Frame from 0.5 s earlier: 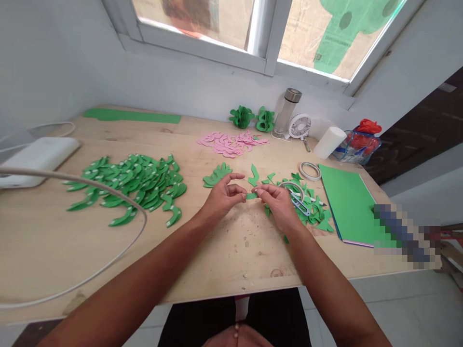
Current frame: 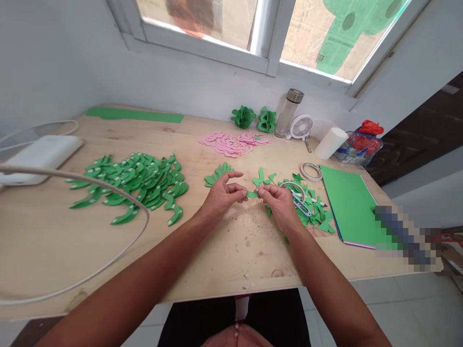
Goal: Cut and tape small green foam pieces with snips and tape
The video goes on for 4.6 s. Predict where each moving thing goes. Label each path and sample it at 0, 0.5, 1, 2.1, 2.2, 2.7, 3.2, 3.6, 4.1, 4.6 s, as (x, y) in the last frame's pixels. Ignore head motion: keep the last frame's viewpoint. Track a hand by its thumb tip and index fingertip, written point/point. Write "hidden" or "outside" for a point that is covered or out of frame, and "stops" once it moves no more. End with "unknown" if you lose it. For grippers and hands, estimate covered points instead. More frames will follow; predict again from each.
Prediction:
curved green foam cutout: (257, 184) (257, 186) (256, 192) stops
right hand: (258, 190)/(255, 195) (258, 191)/(259, 191) (255, 193)/(258, 199) (252, 197)/(256, 203) stops

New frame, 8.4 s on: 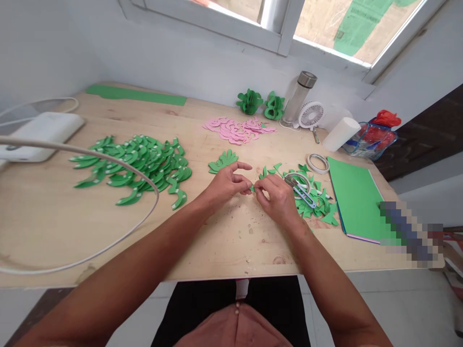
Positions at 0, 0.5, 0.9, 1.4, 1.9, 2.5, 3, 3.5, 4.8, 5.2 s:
curved green foam cutout: (258, 182) (258, 184) (258, 184) (258, 184) (258, 184) (258, 182) (262, 178) (264, 173) stops
right hand: (258, 188)/(256, 192) (260, 185)/(257, 190) (258, 187)/(256, 192) (258, 188)/(257, 193) (259, 188)/(257, 195) (258, 188)/(255, 193) (269, 180)/(265, 185) (264, 178)/(264, 187) stops

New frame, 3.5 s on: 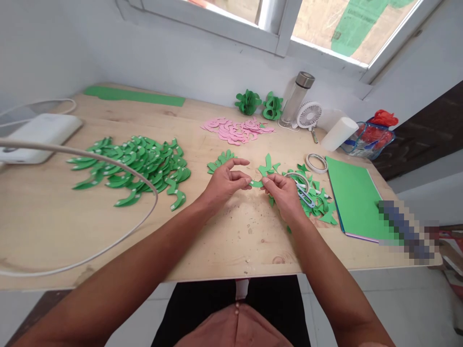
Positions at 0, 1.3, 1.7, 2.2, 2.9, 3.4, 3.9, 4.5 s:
left hand: (255, 180)/(250, 166) (256, 185)/(252, 166) (258, 186)/(253, 166) (255, 179)/(252, 164) (253, 178)/(254, 172) (251, 180)/(255, 166) (251, 185)/(262, 179) (251, 182)/(256, 179)

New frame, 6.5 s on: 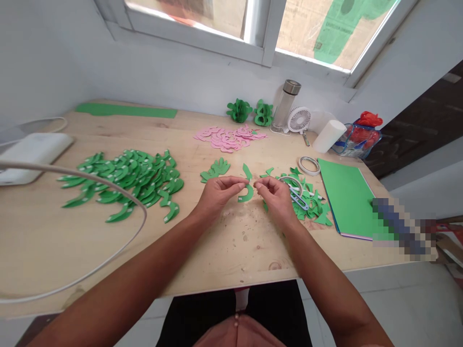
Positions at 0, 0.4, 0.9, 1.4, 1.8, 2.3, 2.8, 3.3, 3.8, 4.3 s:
left hand: (247, 185)/(249, 184) (249, 188)/(249, 188) (251, 191)/(248, 192) (251, 192)/(247, 193) (250, 193)/(247, 194) (247, 187)/(247, 184) (249, 187)/(249, 177) stops

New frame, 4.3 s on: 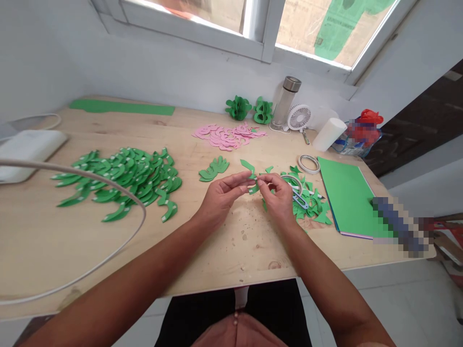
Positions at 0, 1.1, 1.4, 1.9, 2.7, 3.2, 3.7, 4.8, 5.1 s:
curved green foam cutout: (252, 177) (242, 182) (241, 182) (241, 183) (242, 183) (245, 183) (251, 192) (245, 196) (248, 210)
left hand: (251, 188)/(252, 176) (248, 188)/(239, 160) (247, 189)/(238, 160) (245, 188)/(238, 164) (247, 189)/(239, 164) (248, 190)/(236, 159) (250, 191)/(242, 163) (245, 187)/(239, 164) (252, 197)/(253, 175)
right hand: (260, 181)/(256, 181) (252, 187)/(245, 189) (250, 188)/(243, 189) (250, 189)/(244, 188) (253, 187)/(247, 187) (251, 187)/(251, 191) (253, 185)/(253, 189) (254, 183)/(253, 190) (260, 181)/(257, 179)

